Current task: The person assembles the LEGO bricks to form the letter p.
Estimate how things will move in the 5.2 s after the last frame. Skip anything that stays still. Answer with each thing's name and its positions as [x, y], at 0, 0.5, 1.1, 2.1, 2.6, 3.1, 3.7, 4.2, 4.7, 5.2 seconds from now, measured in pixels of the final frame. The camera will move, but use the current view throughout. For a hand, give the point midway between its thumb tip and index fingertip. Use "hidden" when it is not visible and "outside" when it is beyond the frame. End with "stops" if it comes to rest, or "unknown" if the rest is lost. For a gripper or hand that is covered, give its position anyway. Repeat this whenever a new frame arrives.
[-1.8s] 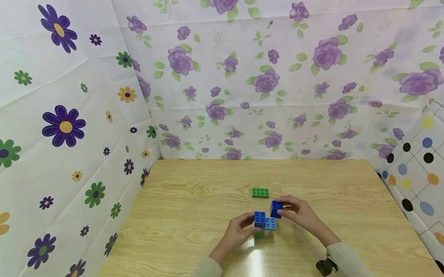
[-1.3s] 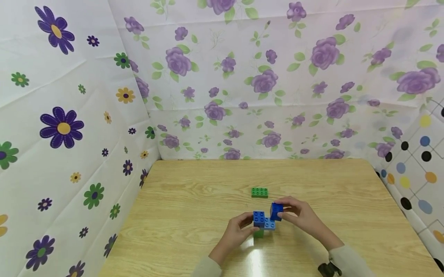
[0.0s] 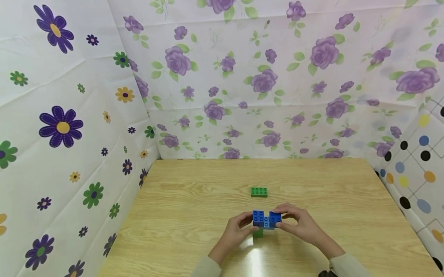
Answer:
right hand: [270, 215] [270, 215] [269, 199] [264, 183] [261, 185] [260, 190] [261, 187] [262, 186] [264, 187] [261, 190]

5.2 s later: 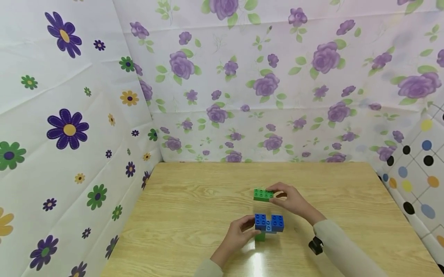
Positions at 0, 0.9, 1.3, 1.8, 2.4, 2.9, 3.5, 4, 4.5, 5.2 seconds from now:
green 2x4 LEGO brick: [264, 195] [265, 207] [266, 212] [266, 215] [266, 217] [266, 217] [266, 218] [266, 218] [267, 217] [265, 208]
right hand: [264, 193] [266, 204] [266, 210] [267, 213] [266, 218] [267, 220] [267, 221] [276, 216] [277, 218] [276, 210]

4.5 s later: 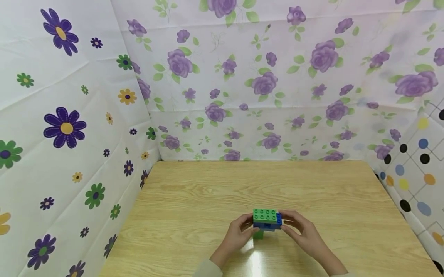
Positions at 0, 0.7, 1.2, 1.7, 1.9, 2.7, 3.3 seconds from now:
dark blue square LEGO brick: [277, 222] [276, 215] [274, 210] [271, 205] [270, 204] [266, 204] [266, 205]
green 2x4 LEGO brick: [265, 215] [264, 207] [262, 200] [261, 195] [260, 195] [257, 196] [257, 198]
green and blue LEGO stack: [260, 229] [260, 224] [259, 221] [259, 218] [257, 216] stops
left hand: [255, 219] [253, 213] [251, 208] [250, 205] stops
right hand: [276, 216] [275, 208] [274, 203] [271, 200] [269, 200] [265, 200] [265, 203]

